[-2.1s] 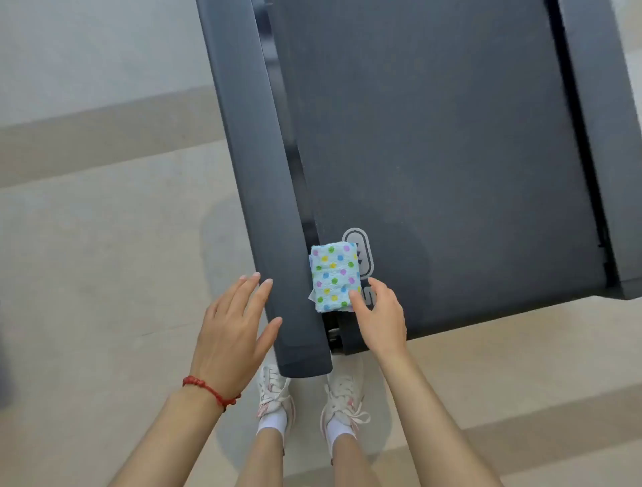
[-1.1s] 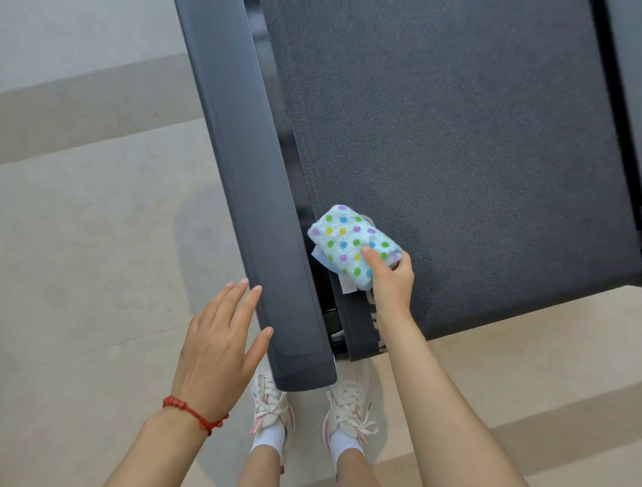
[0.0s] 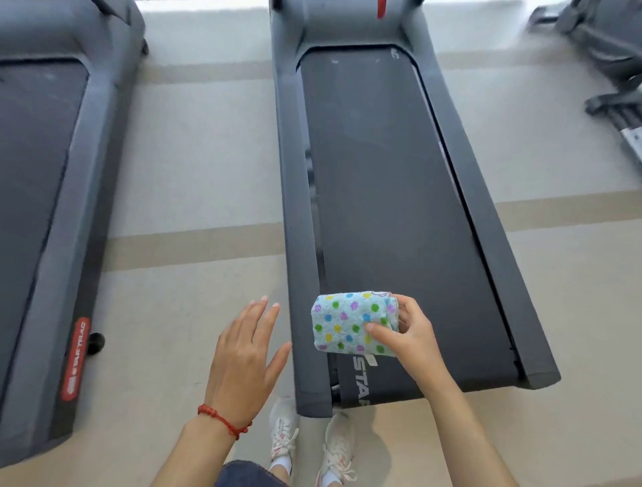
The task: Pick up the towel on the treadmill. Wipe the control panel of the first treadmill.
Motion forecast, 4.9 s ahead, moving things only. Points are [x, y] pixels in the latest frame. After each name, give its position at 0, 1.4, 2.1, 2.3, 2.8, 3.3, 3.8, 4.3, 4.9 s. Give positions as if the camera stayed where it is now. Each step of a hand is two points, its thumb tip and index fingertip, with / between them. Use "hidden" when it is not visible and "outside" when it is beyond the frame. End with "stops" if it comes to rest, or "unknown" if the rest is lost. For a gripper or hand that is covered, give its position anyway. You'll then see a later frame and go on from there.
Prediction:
folded polka-dot towel: [355, 323] outside outside outside outside outside outside outside outside
left hand: [288, 329]/[276, 303] outside outside outside outside outside outside outside outside
right hand: [365, 325]/[379, 297] outside outside outside outside outside outside outside outside

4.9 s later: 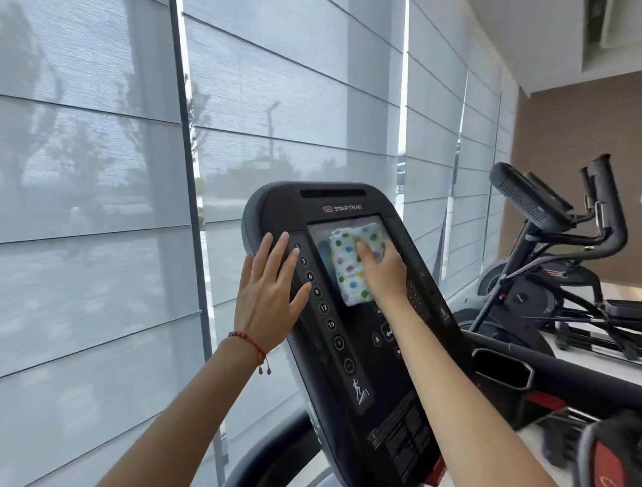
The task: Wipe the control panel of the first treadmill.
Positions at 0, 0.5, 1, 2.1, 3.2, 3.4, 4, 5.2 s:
folded polka-dot towel: [358, 263] [342, 253] [365, 232] [366, 249] [378, 250] [350, 262] [311, 251] [329, 306]
left hand: [307, 280]/[292, 251] [302, 277]/[295, 247] [302, 278]/[297, 248] [300, 277]/[296, 247] [299, 279]/[295, 249] [299, 278]/[294, 247] [291, 297]/[273, 262] [292, 299]/[273, 265]
right hand: [358, 239]/[363, 247] [336, 233]/[347, 236] [361, 215]/[369, 223] [360, 233]/[367, 240] [374, 234]/[378, 244] [344, 246]/[351, 252] [309, 230]/[317, 232] [325, 286]/[334, 287]

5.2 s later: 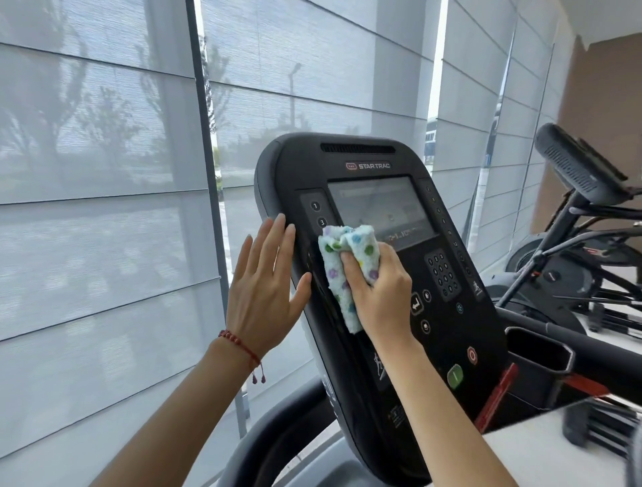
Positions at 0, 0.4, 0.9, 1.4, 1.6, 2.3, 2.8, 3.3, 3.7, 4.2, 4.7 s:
folded polka-dot towel: [349, 273] [330, 234] [372, 341] [415, 279] [410, 285] [432, 277] [443, 279] [444, 291] [415, 337] [440, 348] [429, 357]
left hand: [308, 264]/[287, 226] [315, 276]/[294, 234] [317, 303]/[299, 261] [340, 312]/[321, 270] [340, 313]/[320, 271] [344, 316]/[339, 281] [344, 313]/[340, 282] [347, 312]/[339, 281] stops
right hand: [346, 251]/[355, 252] [327, 210]/[342, 217] [372, 318]/[378, 316] [414, 257]/[420, 266] [406, 264]/[414, 272] [429, 259]/[435, 270] [441, 261]/[444, 269] [442, 274]/[445, 284] [417, 316]/[420, 319] [439, 326]/[443, 336] [435, 336]/[435, 343]

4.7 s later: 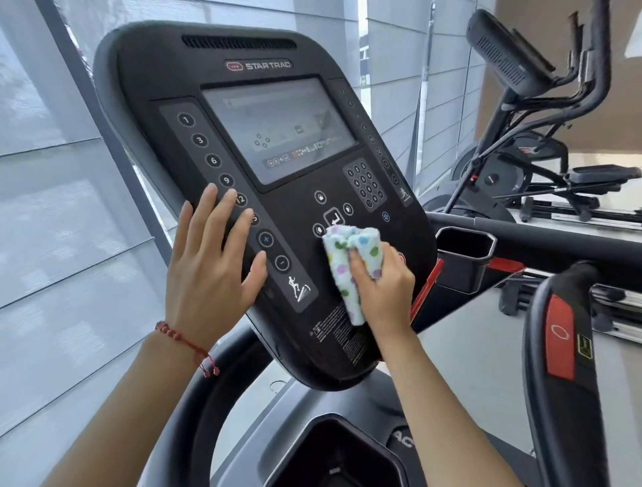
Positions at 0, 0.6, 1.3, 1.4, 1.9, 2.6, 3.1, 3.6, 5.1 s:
folded polka-dot towel: [352, 269] [419, 220] [406, 178] [404, 176] [354, 93] [410, 186] [347, 190] [318, 223] outside
left hand: [256, 241]/[240, 209] [252, 224]/[231, 188] [225, 170]/[210, 144] [227, 171]/[213, 143] [225, 169]/[217, 145] [222, 166]/[215, 146] [218, 167]/[214, 148] [195, 224]/[172, 190] unknown
right hand: [353, 247]/[358, 254] [424, 201]/[428, 216] [409, 157]/[411, 174] [410, 155]/[412, 171] [357, 69]/[361, 87] [411, 166]/[412, 183] [342, 165]/[347, 179] [305, 195]/[320, 203] outside

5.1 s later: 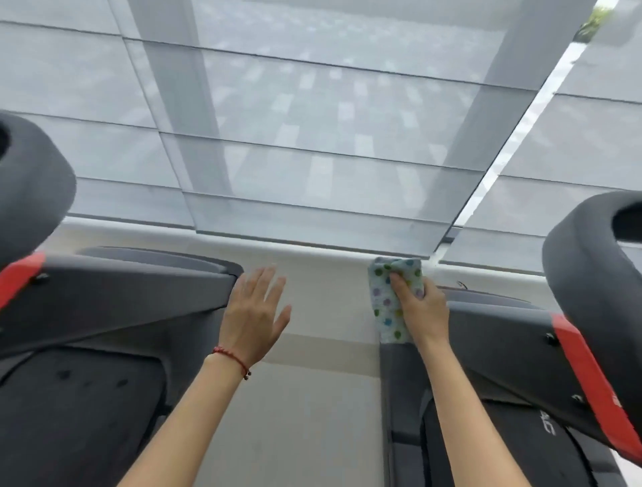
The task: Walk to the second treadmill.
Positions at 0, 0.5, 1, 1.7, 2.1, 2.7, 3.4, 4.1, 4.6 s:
folded polka-dot towel: [395, 299] [348, 384] outside hidden hidden hidden hidden hidden hidden
left hand: [289, 295]/[278, 278] [256, 442]/[242, 415] outside unknown
right hand: [393, 272]/[397, 286] [336, 360]/[348, 374] outside unknown

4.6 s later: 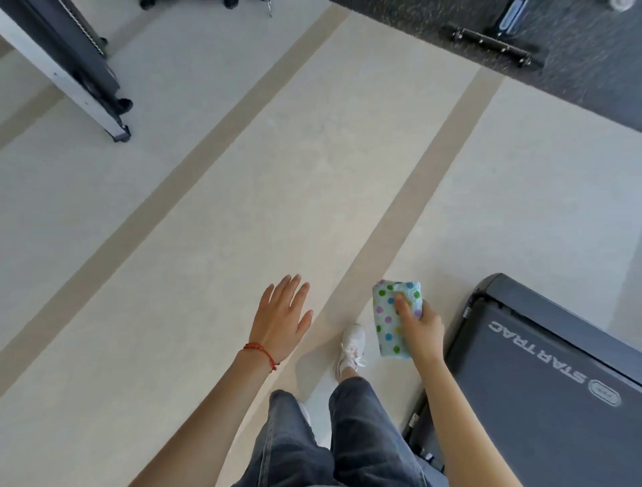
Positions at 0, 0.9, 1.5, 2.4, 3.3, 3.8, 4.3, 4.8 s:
folded polka-dot towel: [397, 318] [515, 148] [601, 92] outside outside outside outside outside
left hand: [307, 308]/[302, 293] [452, 107]/[444, 108] [551, 51]/[540, 56] outside outside outside outside outside
right hand: [397, 294]/[400, 309] [526, 131]/[518, 146] [615, 76]/[602, 91] outside outside outside outside outside

